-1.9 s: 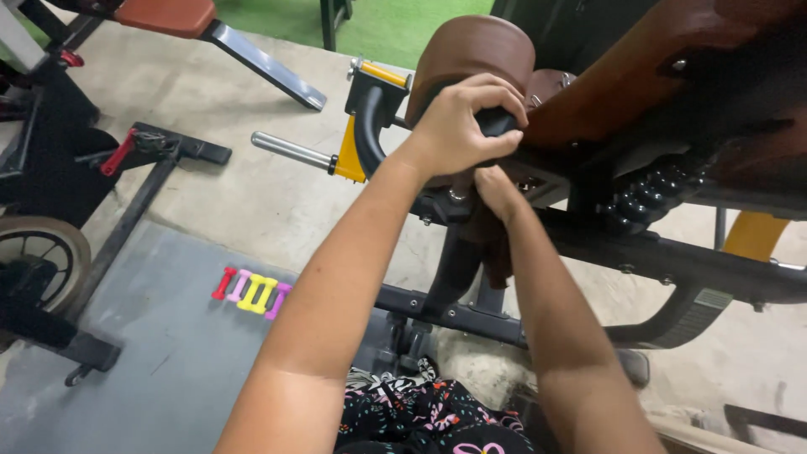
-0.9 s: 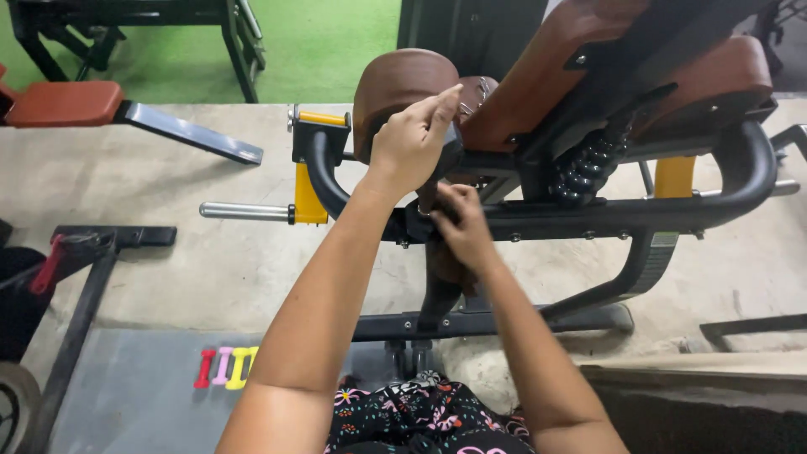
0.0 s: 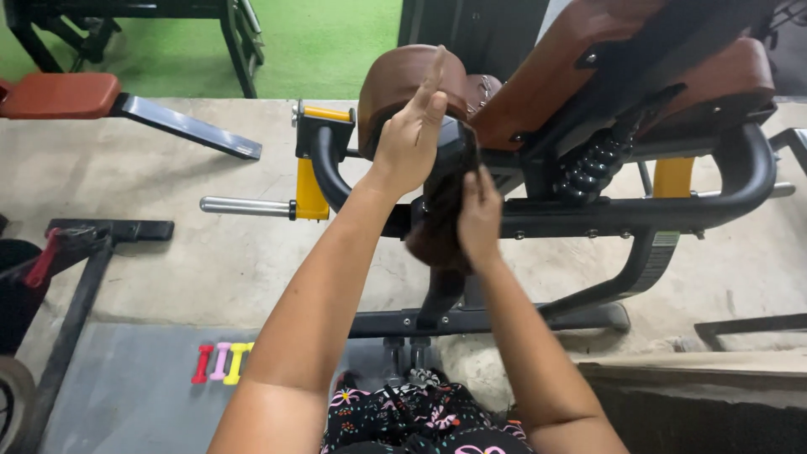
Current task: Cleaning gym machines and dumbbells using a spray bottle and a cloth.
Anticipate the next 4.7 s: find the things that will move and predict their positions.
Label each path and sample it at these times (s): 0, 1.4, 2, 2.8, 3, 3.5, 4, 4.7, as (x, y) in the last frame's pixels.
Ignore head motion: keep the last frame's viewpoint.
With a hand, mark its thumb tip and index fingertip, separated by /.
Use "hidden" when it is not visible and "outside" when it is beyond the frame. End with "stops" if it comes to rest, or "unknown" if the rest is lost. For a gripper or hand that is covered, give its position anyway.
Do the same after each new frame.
black hex dumbbell: (438, 174) (434, 181) (409, 191) (366, 266) (419, 222) (472, 186) (453, 170) (433, 171)
brown cloth: (444, 214) (425, 251) (391, 269) (386, 326) (423, 287) (442, 255) (444, 248) (450, 141)
left hand: (442, 102)/(439, 55) (472, 110)/(475, 131) (416, 137)/(423, 143) (366, 329)/(342, 292) (384, 277)/(358, 238) (493, 200)/(472, 116) (484, 173)/(454, 118) (465, 188)/(429, 128)
right hand: (474, 173)/(475, 152) (442, 202)/(447, 184) (447, 191)/(398, 192) (347, 277)/(350, 264) (393, 233)/(397, 219) (448, 188)/(453, 170) (454, 203)/(454, 175) (423, 129)/(424, 113)

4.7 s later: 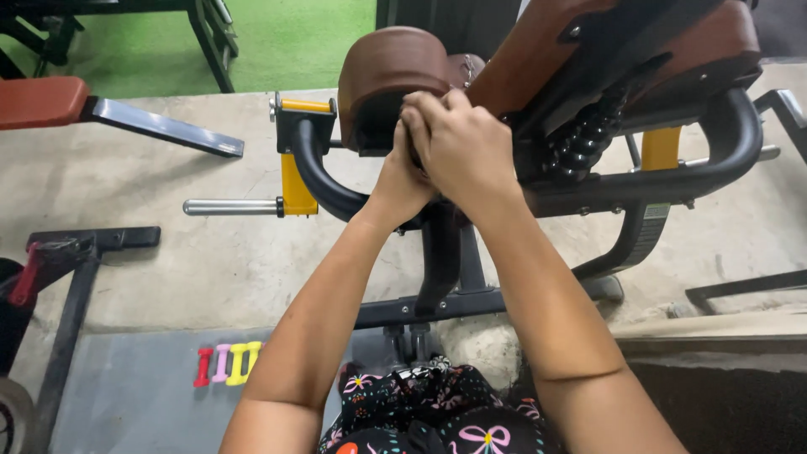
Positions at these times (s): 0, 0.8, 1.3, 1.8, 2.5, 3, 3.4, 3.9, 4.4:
black hex dumbbell: (420, 158) (421, 160) (424, 151) (430, 151) (425, 164) (431, 170) (420, 169) (428, 162) (432, 165)
brown cloth: (435, 126) (437, 214) (430, 227) (435, 190) (441, 175) (459, 210) (444, 196) (424, 235) (439, 249)
left hand: (455, 174)/(414, 113) (432, 172)/(419, 103) (418, 93)/(432, 84) (417, 106)/(438, 97) (415, 113)/(440, 108) (416, 112)/(433, 95) (409, 111)/(412, 85) (419, 103)/(420, 104) (413, 92)/(437, 106)
right hand: (406, 115)/(407, 98) (451, 137)/(455, 95) (452, 174)/(464, 139) (437, 187)/(429, 162) (452, 154)/(464, 112) (489, 155)/(493, 142) (445, 132)/(436, 103) (433, 195)/(441, 167) (453, 199)/(453, 178)

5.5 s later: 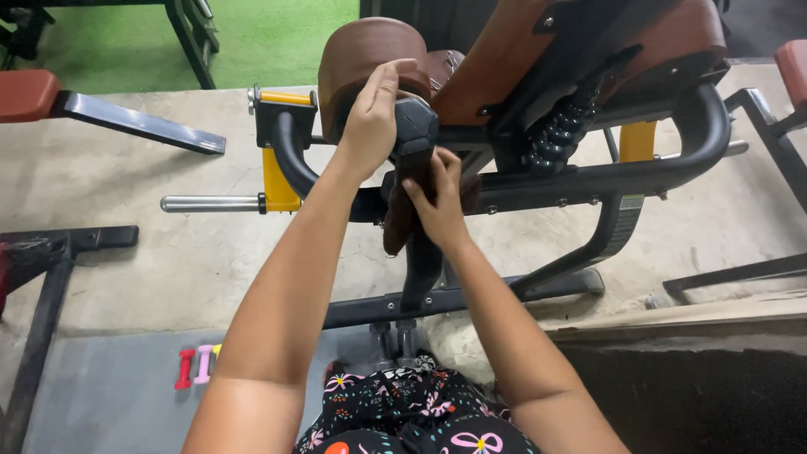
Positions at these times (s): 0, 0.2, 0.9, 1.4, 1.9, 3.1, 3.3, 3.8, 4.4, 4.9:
black hex dumbbell: (409, 151) (410, 160) (407, 152) (408, 156) (385, 140) (416, 168) (418, 169) (409, 182) (331, 311) (284, 432)
brown cloth: (406, 202) (403, 212) (405, 223) (417, 182) (397, 193) (467, 200) (451, 202) (466, 197) stops
left hand: (388, 68)/(417, 61) (407, 66)/(436, 65) (405, 77)/(410, 58) (401, 80)/(403, 45) (369, 74)/(363, 40) (425, 96)/(436, 105) (425, 101)/(435, 108) (407, 135)/(421, 136) (225, 312)/(239, 281) (259, 421)/(282, 411)
right hand: (410, 180)/(424, 150) (397, 183)/(406, 154) (417, 195)/(433, 161) (434, 98)/(443, 51) (404, 184)/(401, 157) (490, 140)/(490, 125) (445, 153)/(444, 130) (402, 179)/(388, 174) (326, 306)/(331, 321) (266, 422)/(270, 435)

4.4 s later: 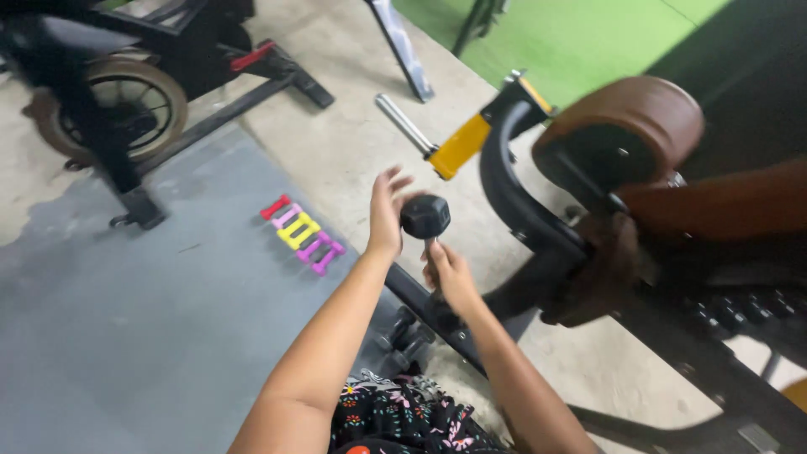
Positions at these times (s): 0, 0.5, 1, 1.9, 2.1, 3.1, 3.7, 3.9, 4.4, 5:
black hex dumbbell: (432, 252) (312, 299) (208, 336) (109, 323) (84, 302) outside outside outside outside outside
left hand: (385, 181)/(406, 173) (309, 274)/(323, 286) (187, 319)/(202, 320) (74, 312)/(91, 321) (36, 291)/(54, 299) outside outside outside outside outside
right hand: (434, 245)/(424, 259) (310, 281)/(302, 292) (203, 318)/(202, 333) (93, 313)/(101, 329) (79, 294)/(83, 311) outside outside outside outside outside

